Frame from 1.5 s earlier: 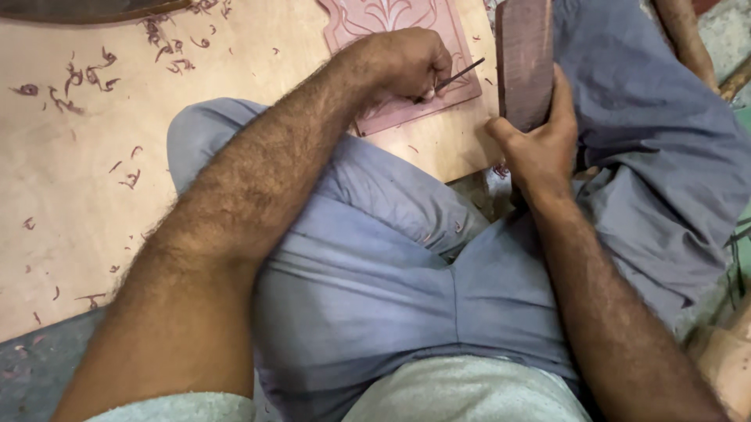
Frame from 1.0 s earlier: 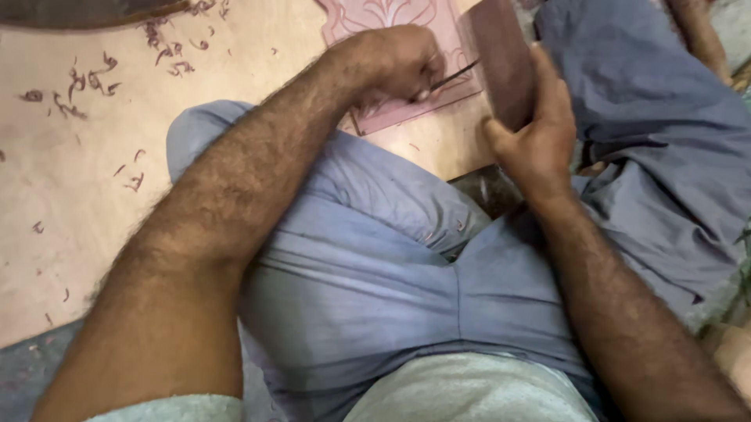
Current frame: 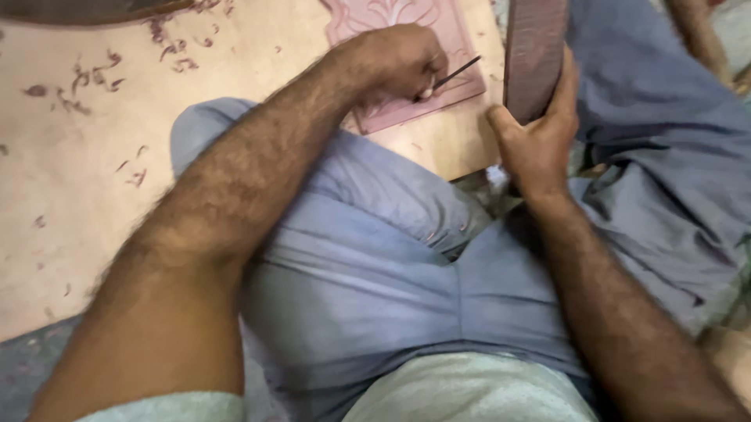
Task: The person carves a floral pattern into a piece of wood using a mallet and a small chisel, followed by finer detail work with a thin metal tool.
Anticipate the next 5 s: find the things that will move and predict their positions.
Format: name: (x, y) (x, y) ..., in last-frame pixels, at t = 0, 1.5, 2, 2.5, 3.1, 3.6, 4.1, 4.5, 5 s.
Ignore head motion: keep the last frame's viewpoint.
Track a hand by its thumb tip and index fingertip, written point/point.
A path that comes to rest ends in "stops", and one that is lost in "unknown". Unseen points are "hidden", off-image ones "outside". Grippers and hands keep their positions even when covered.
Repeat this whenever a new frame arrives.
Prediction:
wooden block mallet: (534, 64) (507, 85) (525, 66) (519, 61) (532, 57) (529, 60) (551, 51) (624, 70) (742, 231)
small thin metal chisel: (451, 77) (431, 80) (441, 81) (438, 89) (368, 39) (355, 43) (345, 46) outside hidden
left hand: (414, 85)/(428, 91) (397, 91)/(409, 94) (414, 98)/(427, 95) (414, 105)/(429, 102) (369, 70)/(363, 73) (342, 55)/(337, 56) (331, 66)/(332, 77) (277, 10)/(270, 19) (433, 185)/(427, 180)
right hand: (495, 106)/(549, 43) (485, 129)/(524, 64) (497, 108)/(548, 41) (495, 108)/(543, 43) (511, 98)/(548, 39) (504, 93)/(536, 41) (517, 80)/(548, 43) (584, 84)/(615, 61) outside

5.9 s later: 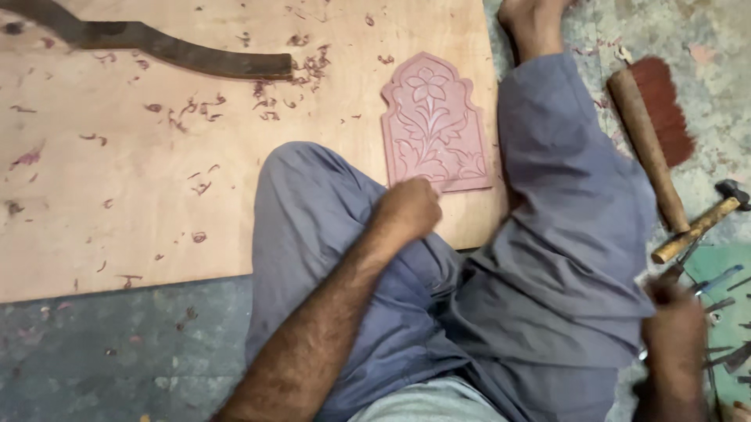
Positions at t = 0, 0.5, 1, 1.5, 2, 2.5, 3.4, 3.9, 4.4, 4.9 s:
small thin metal chisel: hidden hidden hidden hidden hidden hidden hidden (510, 232) (469, 134) (529, 145)
left hand: (436, 200)/(429, 204) (481, 222)/(478, 226) (481, 228)/(479, 231) (486, 237)/(484, 238) (488, 253)/(486, 252) (494, 260)/(489, 253) (477, 244)/(473, 240) (490, 238)/(480, 241) (463, 145)/(461, 161) (495, 185)/(480, 204)
right hand: (641, 289)/(647, 282) (332, 237)/(340, 225) (351, 218)/(363, 226) (316, 219)/(330, 220) (333, 337)/(331, 318) (308, 352)/(317, 334) (489, 123)/(485, 124) (489, 123)/(485, 125) (494, 123)/(487, 132) (539, 131)/(526, 140)

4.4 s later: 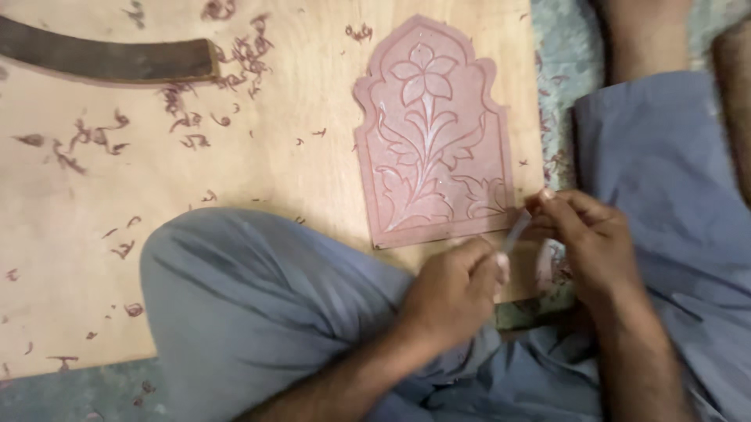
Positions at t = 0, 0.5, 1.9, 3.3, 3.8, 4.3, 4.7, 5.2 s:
small thin metal chisel: (513, 238) (600, 264) hidden hidden hidden hidden hidden hidden
carving gouge with brown wooden handle: hidden hidden (691, 333) (516, 310) (439, 273) (424, 280) (419, 283) (418, 280)
left hand: (503, 263)/(497, 277) (541, 311)/(515, 315) (564, 399)/(568, 379) (453, 283)/(431, 277) (403, 197)/(398, 211) (415, 243)/(411, 245) (412, 244)/(411, 242) (410, 239)/(411, 241)
right hand: (548, 197)/(535, 202) (621, 251)/(596, 253) outside (534, 301)/(513, 282) (435, 254)/(431, 262) (419, 266)/(428, 230) (415, 264)/(424, 232) (415, 260)/(422, 228)

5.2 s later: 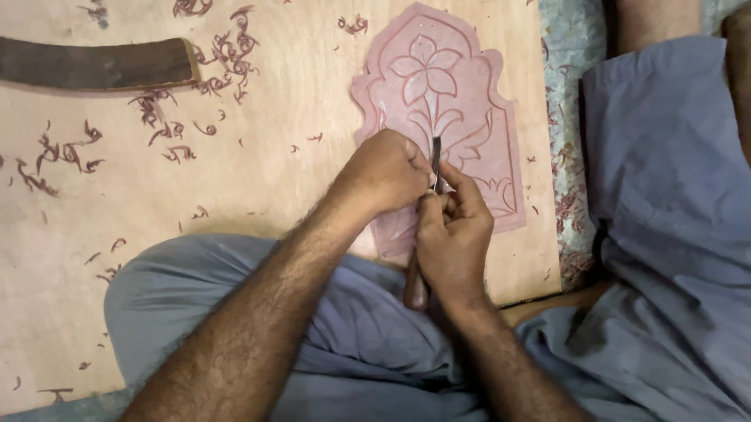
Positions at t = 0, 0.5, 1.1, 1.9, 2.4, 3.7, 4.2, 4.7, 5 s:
left hand: (422, 177)/(423, 178) (421, 180)/(425, 181) (422, 175)/(425, 179) (424, 172)/(427, 174) (423, 173)/(427, 176) (411, 117)/(412, 103) (426, 168)/(429, 170) (427, 165)/(431, 166) (429, 161)/(430, 162)
right hand: (428, 197)/(435, 164) (428, 195)/(436, 164) (430, 192)/(437, 161) (430, 188)/(436, 158) (431, 189)/(439, 158) (442, 186)/(450, 153) (435, 188)/(437, 159) (434, 184)/(438, 155) (436, 180)/(438, 150)

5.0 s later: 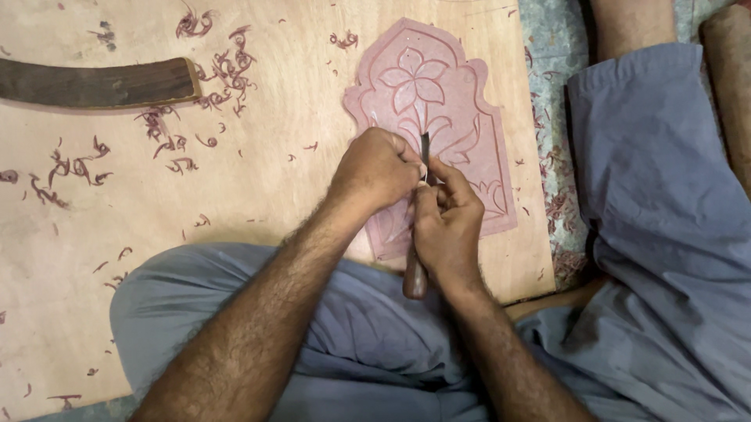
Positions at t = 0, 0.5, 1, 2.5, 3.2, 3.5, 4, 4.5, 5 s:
carving gouge with brown wooden handle: (420, 215) (421, 207) (450, 177) (419, 201) (427, 192) (430, 188) (437, 186) (443, 176) (473, 103)
left hand: (415, 170)/(416, 171) (419, 163)/(417, 169) (411, 138)/(411, 136) (411, 156)/(413, 164) (416, 148)/(415, 158) (418, 141)/(416, 151) (422, 142)/(419, 152) (416, 137)/(421, 145) (394, 108)/(394, 98)
right hand: (421, 188)/(422, 160) (423, 180)/(422, 150) (447, 154)/(448, 126) (414, 194)/(420, 162) (422, 185)/(422, 154) (423, 176)/(422, 147) (430, 175)/(427, 148) (435, 165)/(429, 143) (431, 104)/(427, 94)

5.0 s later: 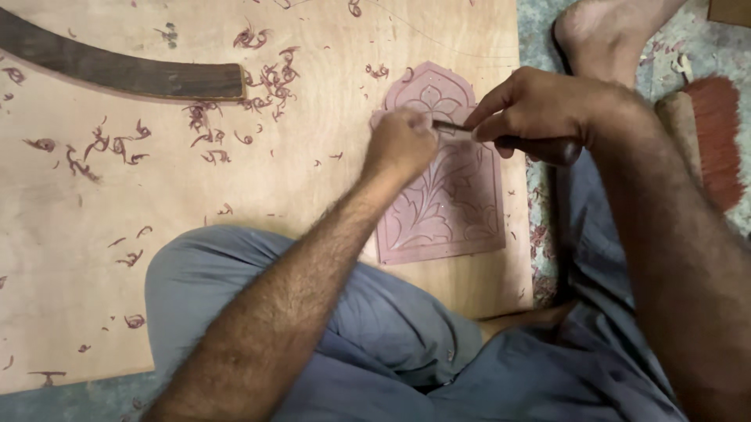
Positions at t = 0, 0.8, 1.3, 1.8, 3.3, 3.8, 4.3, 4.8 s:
carving gouge with brown wooden handle: (505, 137) (440, 217) (441, 219) (443, 217) (437, 217) (437, 215) (442, 210) (448, 208)
left hand: (432, 131)/(432, 124) (445, 180)/(438, 186) (444, 182)/(440, 187) (444, 179)/(442, 184) (439, 173)/(435, 183) (438, 172)/(436, 180) stops
right hand: (476, 130)/(469, 122) (442, 209)/(447, 184) (443, 208)/(446, 187) (443, 206)/(448, 182) (432, 211)/(445, 184) (435, 207)/(441, 183) (440, 205)/(443, 178) (445, 202)/(447, 176)

